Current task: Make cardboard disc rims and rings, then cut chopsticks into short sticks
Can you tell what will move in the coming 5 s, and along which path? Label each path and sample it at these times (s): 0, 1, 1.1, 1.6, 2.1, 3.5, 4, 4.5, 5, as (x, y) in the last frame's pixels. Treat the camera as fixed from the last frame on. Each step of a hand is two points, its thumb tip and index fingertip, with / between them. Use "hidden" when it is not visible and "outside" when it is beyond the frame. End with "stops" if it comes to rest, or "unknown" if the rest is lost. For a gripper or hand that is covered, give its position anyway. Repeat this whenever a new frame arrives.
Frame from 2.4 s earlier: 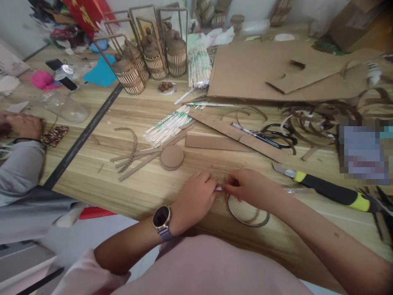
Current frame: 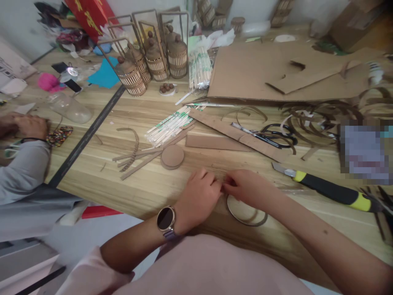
thin cardboard strip with white tape: (222, 188) (249, 193) (248, 193) (246, 193) (246, 192) (255, 194) stops
thin double-sided tape roll: (247, 208) (290, 212) (290, 215) (290, 215) (290, 214) (289, 216) (316, 217) (323, 222) (322, 223)
left hand: (221, 190)/(216, 191) (218, 188)/(214, 193) (218, 188)/(213, 193) (217, 189)/(212, 194) (218, 190)/(213, 193) (246, 198)/(243, 202) (244, 197)/(242, 202) (243, 196)/(244, 201) (245, 197)/(247, 199)
right hand: (226, 185)/(231, 194) (257, 192)/(264, 199) (258, 192)/(265, 200) (258, 191)/(265, 198) (259, 191)/(264, 198) (258, 187)/(269, 200) (281, 196)/(287, 205) (290, 198)/(294, 204) (291, 196)/(294, 203)

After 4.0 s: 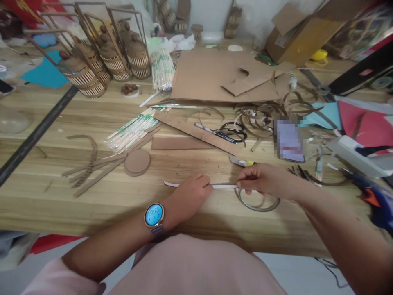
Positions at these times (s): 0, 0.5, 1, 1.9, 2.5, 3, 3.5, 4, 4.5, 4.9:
thin cardboard strip with white tape: (218, 187) (219, 187) (219, 186) (188, 183) (187, 184) (189, 184) (190, 182) (179, 179) (178, 172) (137, 174)
thin double-sided tape roll: (259, 197) (265, 200) (265, 200) (251, 199) (267, 205) (268, 207) (267, 207) (251, 194) (244, 189) (241, 187)
left hand: (208, 191)/(207, 196) (207, 190)/(209, 195) (208, 190)/(211, 192) (218, 190)/(218, 194) (219, 187)/(222, 192) (220, 190)/(225, 190) (222, 193)/(230, 190) (225, 184)/(228, 190) (221, 182)/(220, 190) (192, 145)/(193, 152)
right hand: (235, 184)/(241, 191) (243, 184)/(247, 189) (244, 183)/(247, 188) (231, 183)/(235, 189) (241, 187)/(250, 196) (241, 188)/(250, 197) (243, 188)/(250, 196) (238, 185)/(240, 190) (231, 182)/(234, 189) (243, 182)/(244, 188)

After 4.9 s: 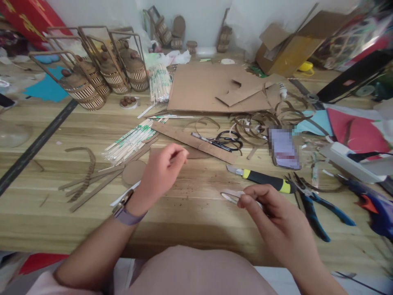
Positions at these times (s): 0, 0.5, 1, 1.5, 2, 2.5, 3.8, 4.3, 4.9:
thin cardboard strip with white tape: (135, 187) (165, 187) (150, 190) (180, 154) (178, 136) (175, 132) (149, 163) stops
thin double-sided tape roll: (238, 198) (226, 207) (223, 193) (221, 190) stops
black scissors: (223, 140) (223, 140) (223, 140) (223, 140) (223, 140) (225, 143) (208, 186) (207, 187) (212, 187)
left hand: (189, 156)/(190, 163) (216, 200)/(216, 207) (203, 186)/(212, 181) (207, 183)/(222, 167) (200, 170)/(202, 162) (198, 172)/(196, 159) (191, 163)/(182, 154) (194, 165)/(185, 160) (190, 163)/(182, 155)
right hand: (239, 194)/(241, 200) (231, 199)/(220, 181) (217, 200)/(213, 197) (223, 180)/(225, 189) (223, 160)/(218, 165) (237, 145)/(225, 139) (204, 190)/(197, 184) (202, 191)/(195, 181) (205, 195)/(203, 184)

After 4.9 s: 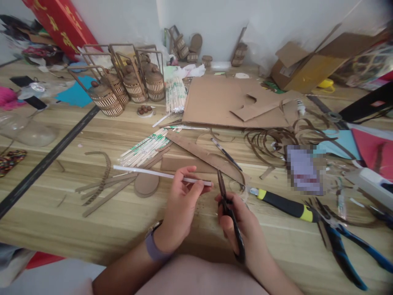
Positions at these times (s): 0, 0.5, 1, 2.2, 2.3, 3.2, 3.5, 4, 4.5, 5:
thin cardboard strip with white tape: (163, 175) (175, 162) (180, 162) (194, 160) (192, 158) (199, 166) (199, 165) (202, 166) (200, 169) (201, 170)
black scissors: (227, 207) (237, 222) (239, 227) (242, 231) (242, 231) (240, 230) (238, 226) stops
left hand: (205, 180)/(196, 169) (214, 203)/(209, 168) (217, 209)/(214, 170) (222, 188)/(215, 201) (223, 189)/(216, 203) (224, 191)/(217, 204) (227, 196)/(219, 207) stops
right hand: (221, 217)/(215, 202) (221, 232)/(227, 221) (219, 237)/(227, 228) (224, 238)/(229, 228) (224, 239)/(229, 227) (223, 233)/(227, 231) (222, 232)/(227, 227) (222, 227)/(224, 228) (222, 233)/(227, 226) (222, 230)/(225, 228)

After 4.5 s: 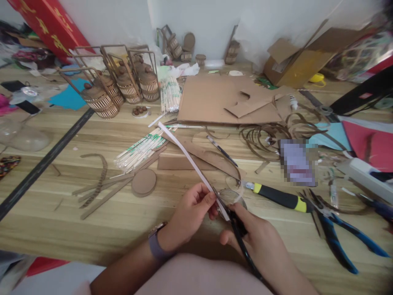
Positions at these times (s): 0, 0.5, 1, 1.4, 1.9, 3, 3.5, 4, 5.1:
thin cardboard strip with white tape: (195, 166) (196, 167) (189, 168) (185, 166) (156, 157) (171, 158) (178, 160) (187, 162) (235, 203)
black scissors: (233, 220) (232, 220) (247, 184) (256, 163) (260, 165) stops
curled white tape backing: (239, 193) (239, 193) (239, 193) (239, 193) (211, 194) hidden outside hidden hidden
left hand: (221, 191)/(214, 201) (221, 191)/(214, 201) (212, 184)/(208, 194) (207, 179)/(202, 189) (186, 167)/(182, 177) (200, 178)/(191, 185) (208, 184)/(198, 189) (214, 193)/(208, 199) (196, 178)/(200, 183)

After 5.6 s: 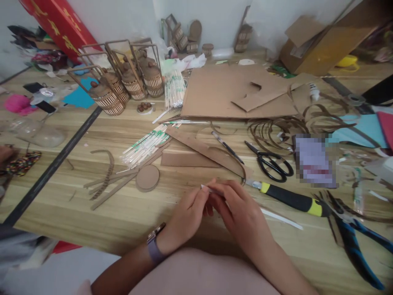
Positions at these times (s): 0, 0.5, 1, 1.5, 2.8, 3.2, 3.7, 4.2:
thin cardboard strip with white tape: (261, 210) (266, 216) (270, 220) (259, 226) (278, 233) (278, 235) (278, 233) (276, 226)
left hand: (208, 185)/(217, 205) (204, 190)/(207, 199) (206, 195)/(206, 197) (207, 199)/(207, 203) (211, 210)/(212, 216) stops
right hand: (215, 192)/(207, 188) (218, 196)/(212, 193) (220, 199)/(216, 194) (218, 201)/(214, 202) (221, 205)/(218, 211) stops

